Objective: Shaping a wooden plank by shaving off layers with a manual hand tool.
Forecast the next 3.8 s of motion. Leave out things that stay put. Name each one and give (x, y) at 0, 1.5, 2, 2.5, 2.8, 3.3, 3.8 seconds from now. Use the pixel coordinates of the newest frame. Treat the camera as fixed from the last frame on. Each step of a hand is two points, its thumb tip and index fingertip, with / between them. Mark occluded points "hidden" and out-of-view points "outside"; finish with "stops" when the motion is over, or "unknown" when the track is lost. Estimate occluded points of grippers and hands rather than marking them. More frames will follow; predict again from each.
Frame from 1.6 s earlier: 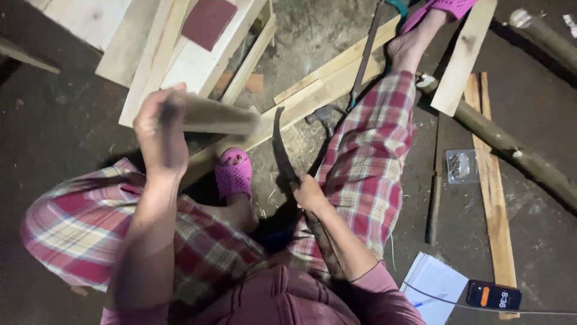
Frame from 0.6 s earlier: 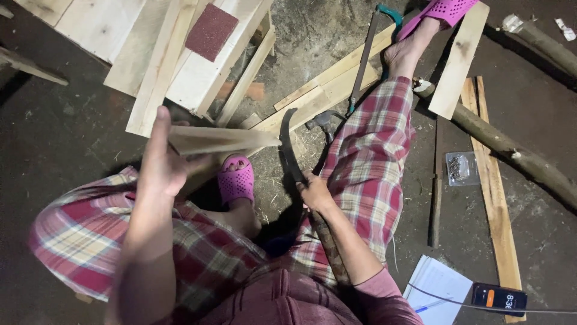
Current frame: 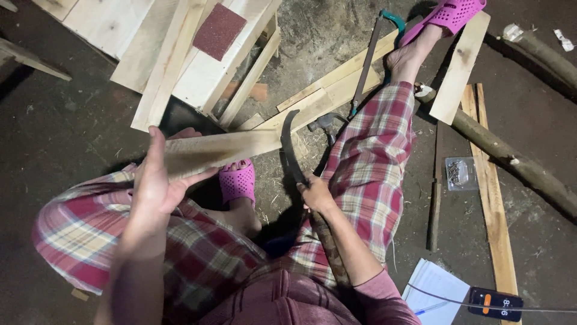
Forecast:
short pale wooden plank with brown stain: (221, 150) (225, 137) (231, 130) (234, 135) stops
curved billhook knife with long wooden handle: (308, 197) (309, 195) (295, 193) (306, 186) stops
left hand: (151, 124)/(194, 131) (162, 111)/(195, 117) (170, 107)/(198, 112) (184, 116)/(204, 114) (181, 117)/(202, 117) stops
right hand: (302, 185)/(300, 177) (303, 184)/(300, 178) (292, 190)/(289, 177) (299, 179)/(299, 168) (299, 178)/(298, 169) (301, 177)/(299, 169) (298, 180)/(297, 171)

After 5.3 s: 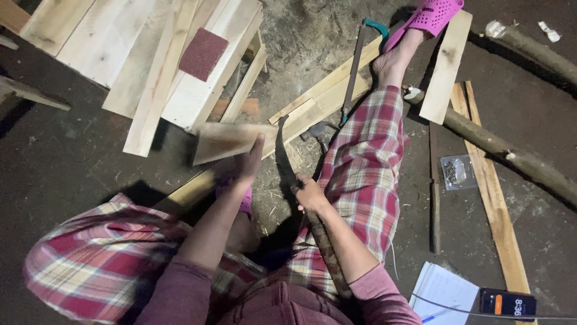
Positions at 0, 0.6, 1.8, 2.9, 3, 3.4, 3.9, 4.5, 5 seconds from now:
short pale wooden plank with brown stain: (234, 142) (257, 139) (240, 175) (227, 151) (225, 154) (221, 154) (217, 150) (216, 151) (212, 146)
curved billhook knife with long wooden handle: (301, 197) (308, 191) (312, 196) (305, 174) (304, 172) (280, 211) (309, 194) (301, 190) (270, 208)
left hand: (263, 134)/(250, 131) (249, 157)/(243, 139) (171, 198)/(183, 185) (172, 157)/(184, 150) (169, 157)/(183, 150) (160, 160)/(173, 152) (163, 149)/(181, 139) (167, 150)/(178, 144) (177, 148)/(182, 140)
right hand: (293, 190)/(292, 182) (295, 176)/(301, 170) (307, 158)/(307, 165) (298, 172)/(299, 171) (297, 169)/(300, 170) (283, 214)/(280, 198) (296, 186)/(297, 178) (291, 187)/(289, 175) (274, 214)/(264, 189)

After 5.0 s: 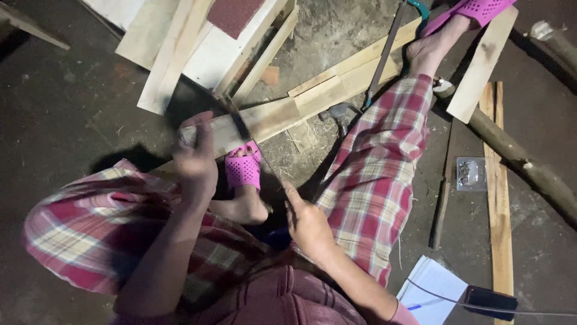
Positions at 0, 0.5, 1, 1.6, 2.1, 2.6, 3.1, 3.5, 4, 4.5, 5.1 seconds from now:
short pale wooden plank with brown stain: (243, 125) (248, 132) (257, 137) (262, 130) (255, 124) (262, 120) (278, 128) (285, 135) (254, 144) (246, 148) (244, 129)
curved billhook knife with long wooden handle: (289, 197) (304, 191) (313, 169) (317, 165) (318, 194) (309, 202) (321, 177) (326, 181) (331, 180) (328, 177) (280, 199)
left hand: (209, 122)/(214, 114) (227, 142)/(225, 128) (230, 141)/(230, 130) (235, 134)/(236, 125) (222, 125)/(223, 118) (238, 107)/(240, 109) (261, 127)/(265, 119) (278, 169)/(278, 152) (224, 179)/(223, 162) (209, 150)/(202, 136) (203, 135)/(203, 127)
right hand: (293, 203)/(285, 176) (299, 197)/(297, 176) (306, 171)/(306, 154) (309, 165)/(308, 153) (312, 198)/(310, 178) (308, 204)/(305, 187) (314, 172)/(315, 163) (316, 172)/(316, 163) (322, 169)/(321, 163) (318, 169)/(318, 163) (291, 210)/(283, 184)

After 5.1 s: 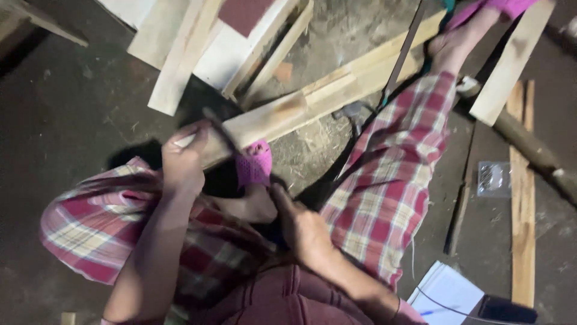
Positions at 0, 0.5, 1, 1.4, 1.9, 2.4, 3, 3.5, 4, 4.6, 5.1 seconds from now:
short pale wooden plank with brown stain: (245, 127) (241, 132) (242, 146) (246, 141) (245, 136) (251, 130) (251, 125) (266, 131) (264, 125) (260, 124) (250, 124)
curved billhook knife with long wooden handle: (280, 200) (302, 201) (313, 195) (321, 176) (321, 173) (313, 182) (300, 187) (322, 171) (294, 187) (293, 181) (302, 189)
left hand: (203, 134)/(203, 125) (203, 135)/(200, 125) (203, 143)/(202, 132) (211, 145)/(212, 134) (213, 141)/(212, 129) (226, 141)/(221, 126) (215, 122)/(211, 105) (240, 131)/(244, 115) (229, 106)/(232, 100) (222, 108)/(222, 98) (210, 111)/(211, 102)
right hand: (292, 212)/(284, 185) (309, 210)/(305, 186) (310, 196)/(307, 186) (315, 178)/(314, 176) (313, 174)/(311, 167) (308, 183)/(305, 163) (295, 189)/(292, 173) (315, 161)/(316, 154) (297, 193)/(294, 176) (293, 181)/(290, 168) (298, 191)/(296, 179)

